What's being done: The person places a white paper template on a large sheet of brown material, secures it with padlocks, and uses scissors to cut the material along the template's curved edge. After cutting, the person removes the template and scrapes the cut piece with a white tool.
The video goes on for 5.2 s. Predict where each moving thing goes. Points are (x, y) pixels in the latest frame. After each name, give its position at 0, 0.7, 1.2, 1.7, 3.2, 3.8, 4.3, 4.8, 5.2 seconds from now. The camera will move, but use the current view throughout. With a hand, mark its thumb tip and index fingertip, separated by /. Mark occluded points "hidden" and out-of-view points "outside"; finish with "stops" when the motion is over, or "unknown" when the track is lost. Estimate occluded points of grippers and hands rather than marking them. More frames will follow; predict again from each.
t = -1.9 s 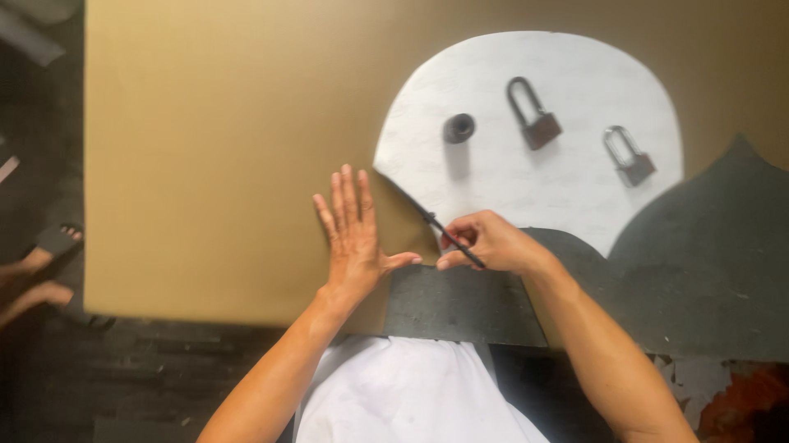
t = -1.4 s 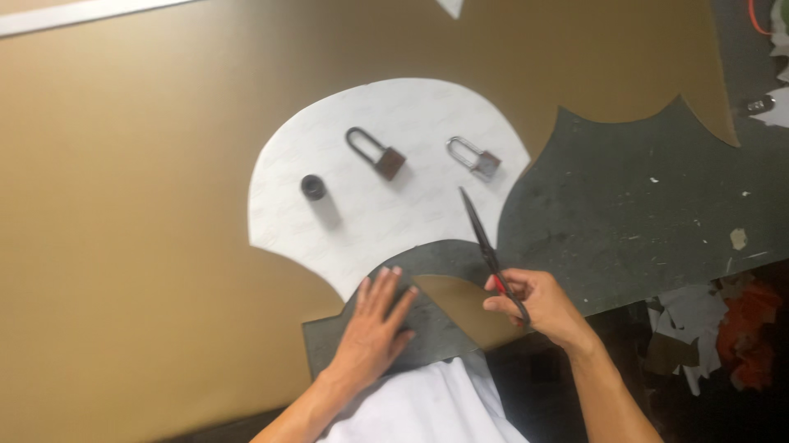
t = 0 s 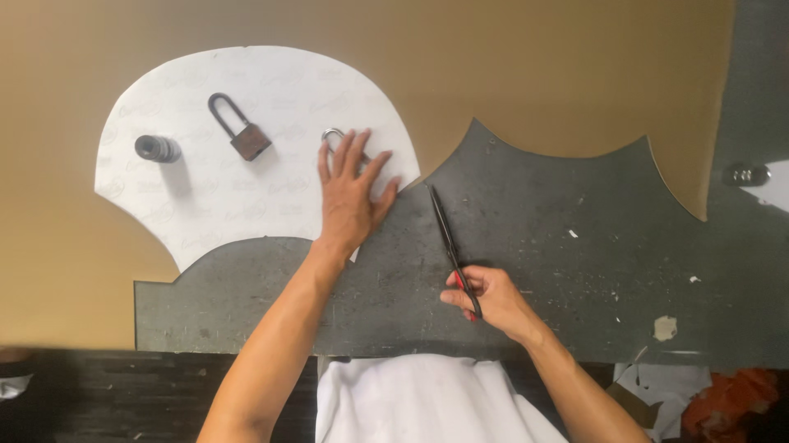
black scissors with red handle: (455, 256) (443, 228) (440, 211) (446, 210) (440, 177) (434, 145) (428, 114) (420, 95) (412, 83)
left hand: (394, 180)/(386, 154) (405, 171)/(395, 143) (405, 174)/(392, 144) (405, 166)/(391, 135) (384, 160)/(370, 126) (383, 155)/(369, 120) (382, 151)/(366, 114) (267, 57)/(241, 51) (287, 59)/(251, 54)
right hand: (442, 297)/(449, 291) (424, 266)/(436, 262) (422, 248)/(435, 243) (431, 251)/(446, 245) (429, 222)/(442, 215) (431, 190)/(444, 179) (435, 161)/(448, 148) (427, 140)/(441, 128) (421, 128)/(436, 114)

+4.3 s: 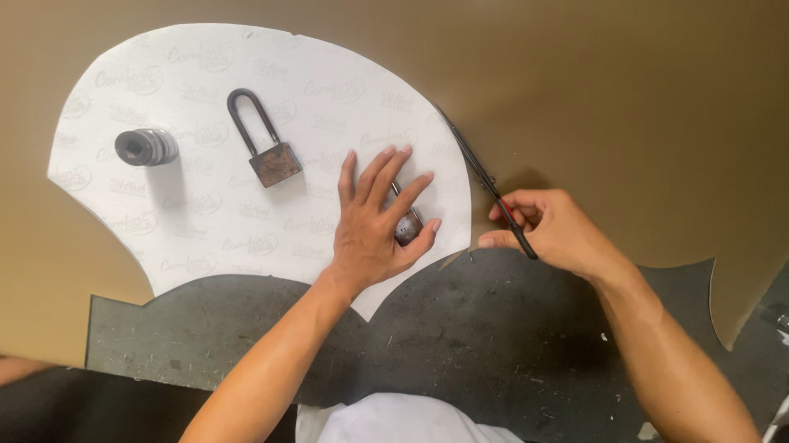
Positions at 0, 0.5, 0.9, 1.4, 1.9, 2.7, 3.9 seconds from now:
black scissors with red handle: (491, 187) (488, 164) (482, 146) (478, 125) (461, 103) (431, 71) (442, 19)
left hand: (436, 225)/(430, 180) (323, 69)/(292, 53) (344, 74)/(302, 57) (350, 74)/(318, 60) (341, 71)/(317, 57) (338, 69)/(313, 52) (341, 67)/(295, 52)
right hand: (487, 246)/(500, 229) (486, 222)/(499, 206) (483, 206)/(499, 188) (483, 185)/(501, 165) (471, 158)/(486, 133) (450, 131)/(475, 102) (491, 62)/(489, 34)

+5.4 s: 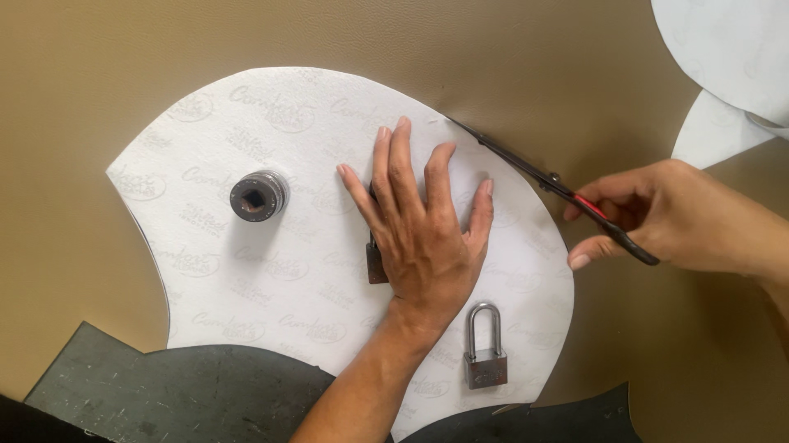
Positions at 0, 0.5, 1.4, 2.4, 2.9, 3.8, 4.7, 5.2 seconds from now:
black scissors with red handle: (554, 186) (530, 162) (490, 108) (446, 48) (425, 28) (370, 7) outside (143, 21)
left hand: (488, 186)/(450, 145) (487, 187)/(447, 148) (497, 188)/(452, 150) (501, 172)/(460, 138) (505, 170)/(472, 146) (524, 164)/(495, 159) (513, 119)/(492, 130) (524, 113)/(504, 127)
right hand: (558, 261)/(578, 228) (539, 241)/(555, 200) (517, 188)/(528, 136) (501, 119)/(496, 67) (507, 82)/(486, 36) (442, 205)/(406, 151) outside (231, 32)/outside

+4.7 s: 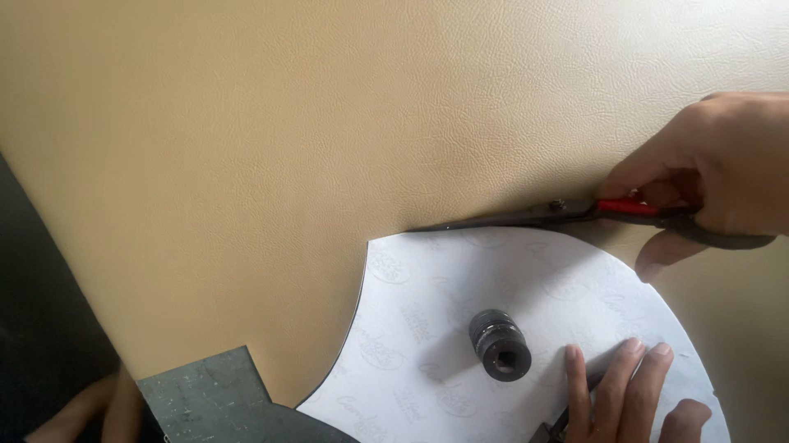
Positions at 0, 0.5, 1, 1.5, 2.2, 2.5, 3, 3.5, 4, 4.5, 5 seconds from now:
black scissors with red handle: (567, 212) (548, 205) (538, 206) (600, 304) outside outside outside outside outside outside outside
dark rusty padlock: (549, 431) (549, 431) (549, 431) (549, 431) (574, 438) (586, 442) outside outside outside outside outside
metal socket: (499, 345) (499, 345) (499, 345) (499, 345) (499, 345) (545, 326) outside outside outside outside outside
left hand: (714, 428)/(678, 416) (736, 436)/(694, 423) outside/(693, 434) outside outside outside/(576, 393) outside unknown
right hand: (656, 274)/(618, 200) (630, 269)/(597, 191) (624, 265)/(614, 211) (681, 364)/(649, 327) outside outside outside outside outside outside outside

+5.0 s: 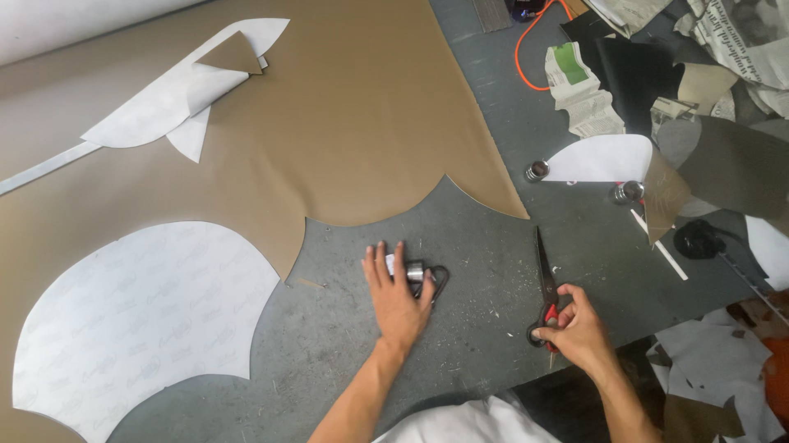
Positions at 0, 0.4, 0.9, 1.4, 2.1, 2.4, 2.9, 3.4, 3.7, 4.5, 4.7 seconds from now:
black scissors with red handle: (546, 289) (545, 284) (537, 254) stops
dark rusty padlock: (436, 282) (450, 246) stops
silver padlock: (392, 265) (425, 239) (420, 217) stops
metal socket: (414, 271) (445, 218) stops
white template with brown reverse side: (145, 314) (145, 314) (160, 311) (158, 302) (218, 323) (301, 332) (260, 314) (221, 307) (214, 304) (214, 314) (219, 312)
fan-shaped brown leather piece: hidden hidden hidden hidden (294, 277) (216, 360) (389, 280) (329, 269) stops
white marking pen: (660, 245) (660, 245) (660, 245) (660, 245) (635, 234) (570, 254) (435, 271) (302, 341) (282, 344) (295, 350) (304, 341)
left hand: (429, 273)/(398, 243) (438, 252)/(408, 213) (256, 320)/(220, 304) (252, 314)/(231, 287) (305, 327)/(300, 317) (410, 332)/(401, 329) (248, 300)/(261, 306) (233, 305)/(182, 301) (231, 305)/(185, 303) (237, 309)/(193, 304) (239, 309)/(196, 305)
right hand: (536, 333)/(558, 291) (538, 326)/(555, 285) (549, 275)/(551, 256) (601, 237)/(604, 226) (642, 267)/(645, 254) (579, 277)/(580, 257) (456, 287)/(455, 264) (335, 339)/(329, 328) (315, 335)/(309, 327) (327, 347)/(319, 342) (334, 339)/(328, 333)

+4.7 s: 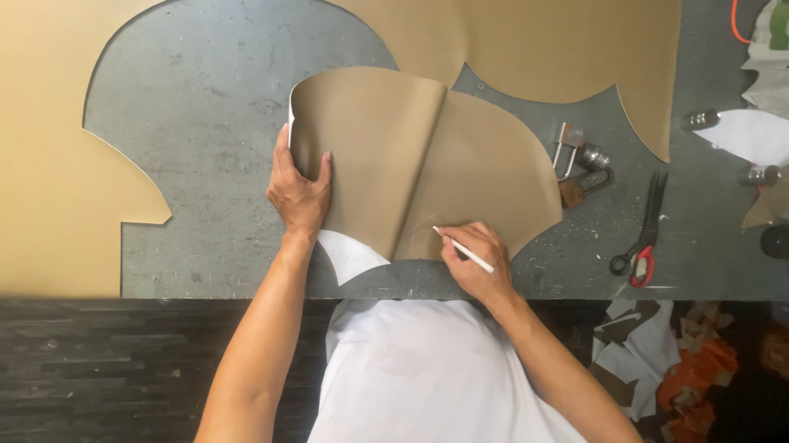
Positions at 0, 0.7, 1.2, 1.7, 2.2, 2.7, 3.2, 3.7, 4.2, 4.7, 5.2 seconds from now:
white template with brown reverse side: (361, 164) (523, 180) (418, 178) (429, 176) (441, 179) (436, 172) (435, 173) (435, 173) (461, 180) (464, 189) (480, 198)
fan-shaped brown leather piece: (487, 176) (294, 181) (294, 181) (294, 181) (294, 181) (294, 181) (294, 181) (294, 181) hidden hidden hidden
white marking pen: (465, 251) (682, 252) (563, 227) (513, 248) (527, 264) (462, 246) (480, 236) (490, 243) (640, 277) (619, 276) (654, 296)
left hand: (329, 155)/(286, 124) (577, 144)/(579, 125) (314, 205)/(282, 176) (335, 213)/(284, 166) (351, 213)/(291, 161) (371, 228)/(339, 175) (375, 230)/(340, 178) (376, 228)/(340, 178) (354, 206)/(318, 171) (356, 206)/(313, 185) (369, 233)/(366, 231)
right hand: (445, 247)/(438, 238) (628, 218)/(631, 192) (506, 209)/(510, 184) (474, 235)/(477, 209) (480, 256)/(482, 233) (433, 240)/(429, 228) (447, 233)/(443, 221) (452, 239)/(449, 232) (605, 245)/(603, 236) (557, 238)/(580, 235) (573, 244)/(591, 238)

